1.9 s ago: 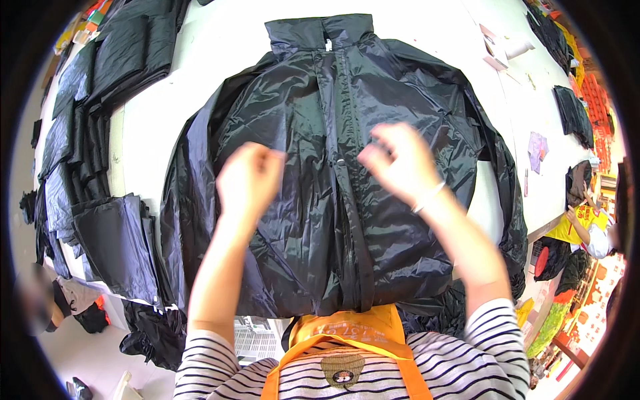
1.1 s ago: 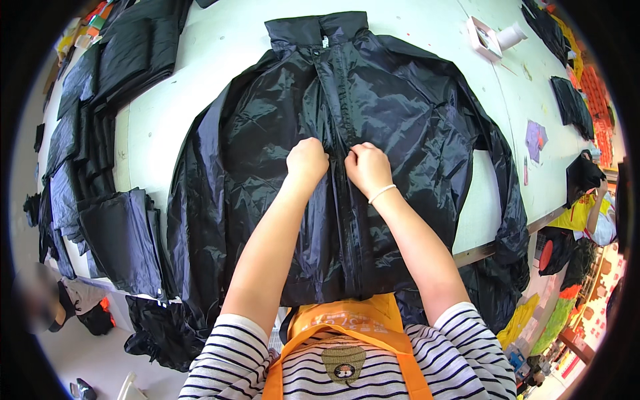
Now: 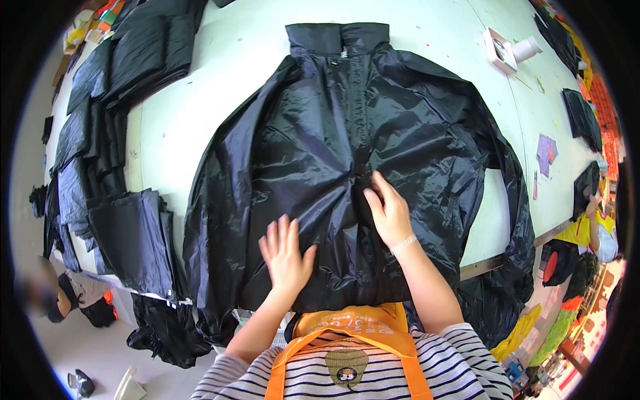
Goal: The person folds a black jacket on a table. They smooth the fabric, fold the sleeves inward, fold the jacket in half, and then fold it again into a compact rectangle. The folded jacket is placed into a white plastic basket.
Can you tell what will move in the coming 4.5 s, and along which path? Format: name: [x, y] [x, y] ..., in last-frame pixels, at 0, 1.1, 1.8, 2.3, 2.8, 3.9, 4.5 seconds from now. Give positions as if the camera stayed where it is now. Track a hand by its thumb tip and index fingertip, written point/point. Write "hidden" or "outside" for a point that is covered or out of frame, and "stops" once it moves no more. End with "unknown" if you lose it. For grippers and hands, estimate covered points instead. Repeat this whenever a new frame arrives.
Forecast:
black jacket: [352, 175] [368, 150] [362, 167] [362, 203] [371, 219] [367, 186] [427, 269]
left hand: [310, 249]/[292, 222] [367, 191]/[356, 199] [360, 208]/[356, 209] [348, 303]/[354, 300] [374, 303]/[379, 304] [314, 309]/[307, 308] [439, 288]/[438, 272]
right hand: [365, 193]/[376, 176] [380, 204]/[380, 199] [366, 203]/[370, 199] [395, 272]/[392, 251] [397, 312]/[394, 305] [484, 163]/[490, 150] [455, 252]/[439, 255]

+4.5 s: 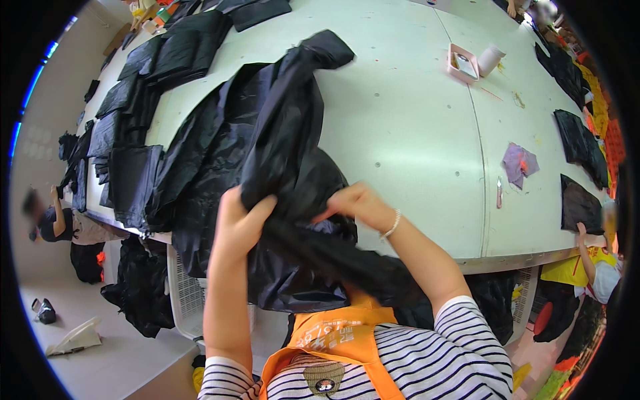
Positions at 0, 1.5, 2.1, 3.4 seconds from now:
black jacket: [268, 185] [195, 243] [290, 163] [289, 124]
left hand: [273, 202]/[276, 190] [159, 330]/[156, 323] [230, 195]/[207, 177] [211, 50]/[211, 54]
right hand: [329, 205]/[323, 213] outside unknown

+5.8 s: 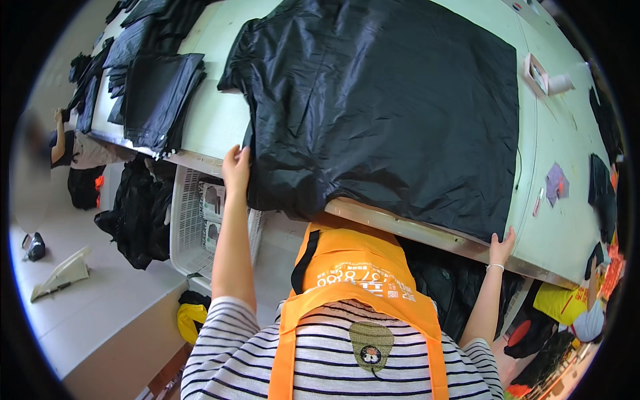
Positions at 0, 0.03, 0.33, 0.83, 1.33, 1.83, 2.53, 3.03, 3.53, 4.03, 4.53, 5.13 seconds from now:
black jacket: [375, 110] [373, 109] [373, 101] [362, 103] [362, 109] [359, 123] [381, 83] [387, 94] [363, 105] [360, 107] [362, 102] [403, 97]
left hand: [243, 149]/[235, 146] [246, 145]/[234, 142] [247, 117]/[244, 119] [168, 136]/[173, 144] [255, 190]/[255, 194] [230, 213]/[238, 220] [194, 75]/[197, 74] [218, 119]/[208, 122] [224, 129]/[214, 132] [228, 125]/[218, 125] [224, 129]/[216, 135] [324, 117]/[331, 87]
right hand: [495, 231]/[508, 223] [496, 228]/[511, 219] [438, 179]/[449, 160] [432, 181]/[443, 161] [432, 180]/[443, 161] [443, 247]/[460, 213] [528, 148]/[542, 149] [515, 189]/[520, 197] [502, 201]/[502, 213] [241, 168]/[249, 164] [459, 159]/[468, 164] [514, 178]/[512, 186]

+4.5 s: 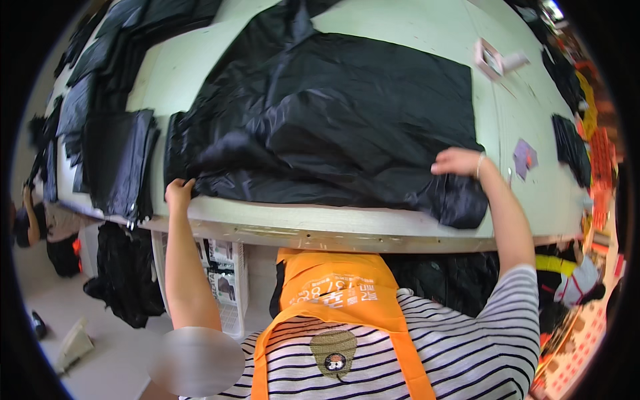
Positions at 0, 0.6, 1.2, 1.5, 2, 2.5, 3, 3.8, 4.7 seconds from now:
black jacket: [325, 130] [367, 122] [341, 122] [343, 113] [341, 114] [351, 167] [331, 159] [281, 157] [360, 173]
left hand: [193, 181]/[186, 188] [293, 160]/[295, 128] [303, 153]/[301, 121] [265, 69]/[249, 43] [256, 40]/[237, 49] [239, 204]/[228, 181] [240, 190]/[227, 174] [242, 200]/[239, 183] [222, 162]/[222, 156]
right hand: [429, 170]/[438, 171] [484, 175]/[484, 181] [453, 162]/[458, 142] [449, 90]/[450, 85] [439, 72]/[437, 65] [429, 217]/[434, 201] [420, 191]/[431, 185] [355, 17]/[368, 17] [464, 222]/[465, 211]

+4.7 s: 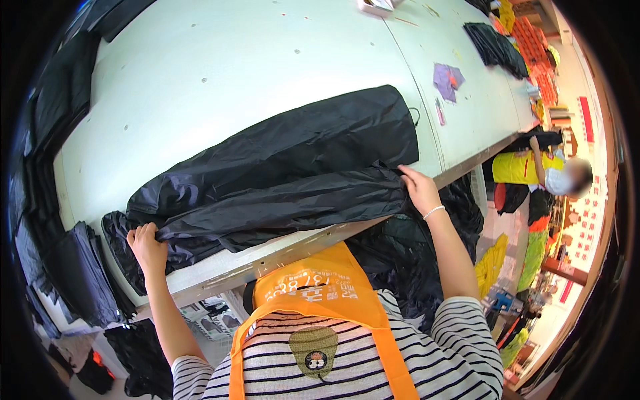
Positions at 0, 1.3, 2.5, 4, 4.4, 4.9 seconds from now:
black jacket: [280, 180] [220, 197] [284, 165] [223, 189] [225, 188] [221, 195]
left hand: [158, 239]/[155, 235] [134, 235]/[134, 232] [230, 199]/[205, 169] [245, 157]/[256, 155] [250, 166]/[255, 155] [249, 162]/[250, 156]
right hand: [404, 177]/[401, 165] [552, 216]/[548, 208] [336, 135]/[331, 114] [301, 128]/[307, 99] [290, 140]/[287, 117] [263, 171]/[250, 140]

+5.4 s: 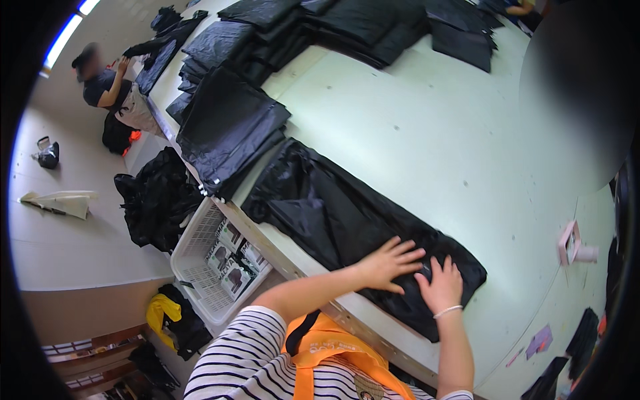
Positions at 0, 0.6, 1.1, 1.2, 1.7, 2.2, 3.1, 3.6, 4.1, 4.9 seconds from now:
black jacket: [360, 230] [358, 240] [357, 253] [360, 241] [313, 204] [332, 215] [329, 218] [384, 246] [404, 272] [391, 277]
folded black pants: hidden [213, 51] [221, 45] [250, 26] [440, 227] [402, 279] [403, 282] [421, 294] [441, 318] [380, 337]
left hand: [401, 292]/[420, 265] [408, 312]/[430, 294] [397, 314]/[420, 299] [390, 310]/[413, 295] [378, 290]/[396, 275] [354, 253]/[367, 240] [256, 200]/[250, 198] [352, 288]/[352, 271] [392, 321]/[405, 318] [359, 309]/[336, 269]
right hand: [420, 277]/[435, 259] [242, 65]/[243, 70] [241, 12]/[246, 13] outside [526, 280]/[530, 246] [436, 314]/[449, 306] [407, 296]/[426, 276] [400, 293]/[416, 272] [480, 272]/[490, 253] [432, 290]/[457, 285]

